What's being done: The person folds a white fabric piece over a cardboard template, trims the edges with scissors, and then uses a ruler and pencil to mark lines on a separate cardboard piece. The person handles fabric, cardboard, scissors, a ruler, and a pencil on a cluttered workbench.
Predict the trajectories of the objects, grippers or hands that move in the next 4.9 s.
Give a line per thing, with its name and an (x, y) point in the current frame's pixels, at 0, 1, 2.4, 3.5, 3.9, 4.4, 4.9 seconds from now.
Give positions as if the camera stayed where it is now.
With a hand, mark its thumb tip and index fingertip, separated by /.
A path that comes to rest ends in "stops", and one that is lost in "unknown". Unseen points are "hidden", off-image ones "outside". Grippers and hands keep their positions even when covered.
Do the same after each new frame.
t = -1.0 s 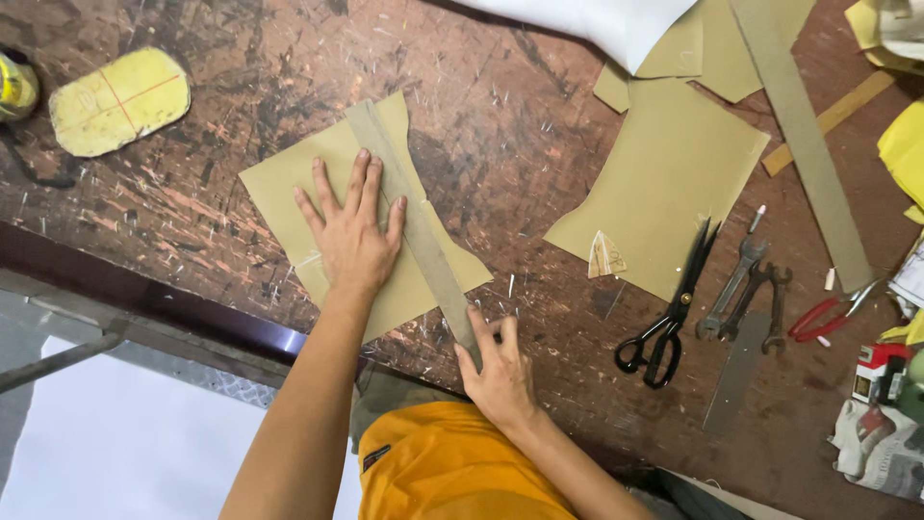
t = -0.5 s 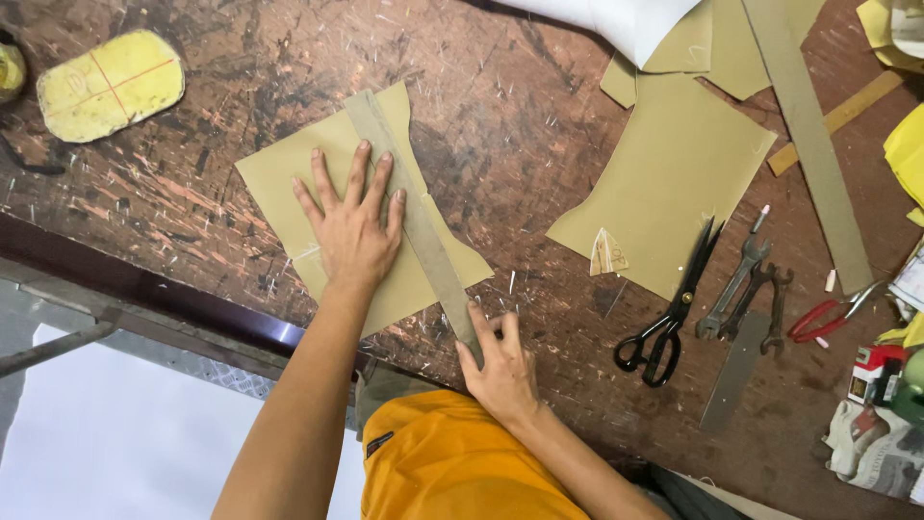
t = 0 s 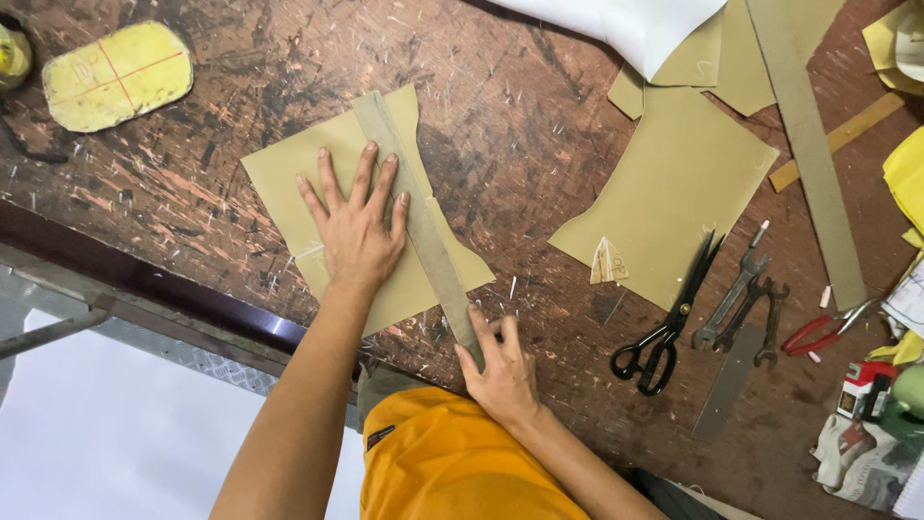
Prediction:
long metal ruler: (423, 231) (434, 259) (434, 259) (434, 259) (434, 259) (460, 309) (572, 207)
tan pattern piece with white drawn lines: hidden hidden outside outside (359, 203) (374, 183) (363, 212)
left hand: (411, 185)/(398, 139) (410, 199)/(396, 151) (398, 187)/(401, 158) outside (297, 233)/(289, 200) (324, 229)/(296, 179) (331, 281)/(300, 227)
right hand: (456, 349)/(470, 304) (487, 325)/(492, 294) (563, 264)/(571, 259) (568, 263)/(580, 261) (555, 283)/(567, 278) (449, 339)/(491, 314) (585, 259)/(596, 258)

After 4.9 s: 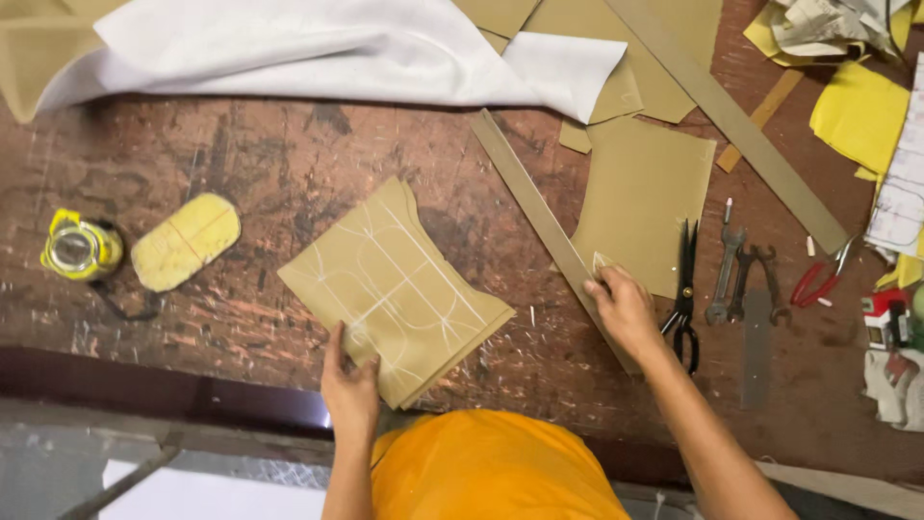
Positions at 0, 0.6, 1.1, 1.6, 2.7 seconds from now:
long metal ruler: (554, 240) (534, 236) stops
tan pattern piece with white drawn lines: (387, 293) (384, 294) (393, 296) (394, 299) (316, 201)
left hand: (375, 359)/(339, 321) (336, 323)/(293, 294) (345, 336)/(308, 317) (315, 275)/(256, 249) (228, 272)/(227, 261)
right hand: (585, 277)/(594, 274) (479, 298)/(478, 283) (498, 308)/(498, 302) (390, 212)/(382, 171) (408, 151)/(395, 147)

